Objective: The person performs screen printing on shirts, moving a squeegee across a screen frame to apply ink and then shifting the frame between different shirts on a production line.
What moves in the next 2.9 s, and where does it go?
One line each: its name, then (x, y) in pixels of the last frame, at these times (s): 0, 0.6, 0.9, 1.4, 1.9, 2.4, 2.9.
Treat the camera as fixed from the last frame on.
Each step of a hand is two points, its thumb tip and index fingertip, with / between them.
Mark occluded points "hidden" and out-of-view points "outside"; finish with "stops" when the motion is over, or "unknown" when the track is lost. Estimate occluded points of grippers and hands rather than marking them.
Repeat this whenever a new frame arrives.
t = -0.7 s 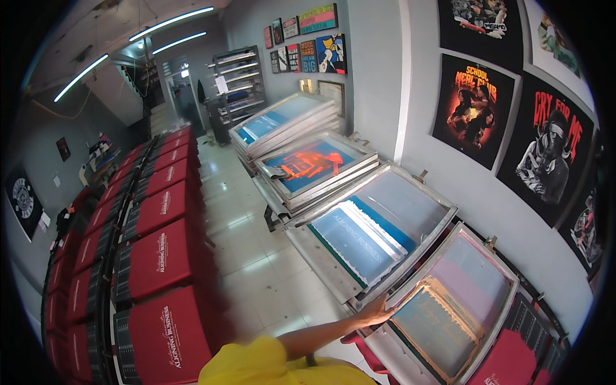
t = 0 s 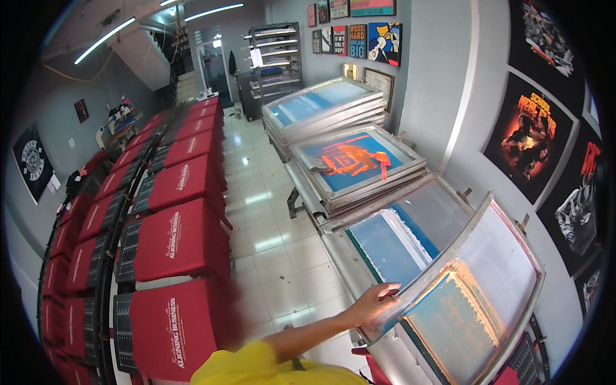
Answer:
metal screen printing frame with gold ink: (460, 298) (376, 200) (347, 165) (324, 118) (308, 104) (311, 101) (314, 102)
left hand: (396, 299)/(399, 287) (284, 200)/(297, 191) (268, 170)/(279, 165) (263, 126)/(270, 124) (264, 108)/(270, 107) (276, 99)/(282, 99) (282, 100)/(286, 100)
right hand: outside (434, 334)/(435, 329) (416, 271)/(420, 262) (375, 187)/(380, 183) (336, 151)/(344, 146) (322, 140)/(331, 137) (320, 139)/(328, 137)

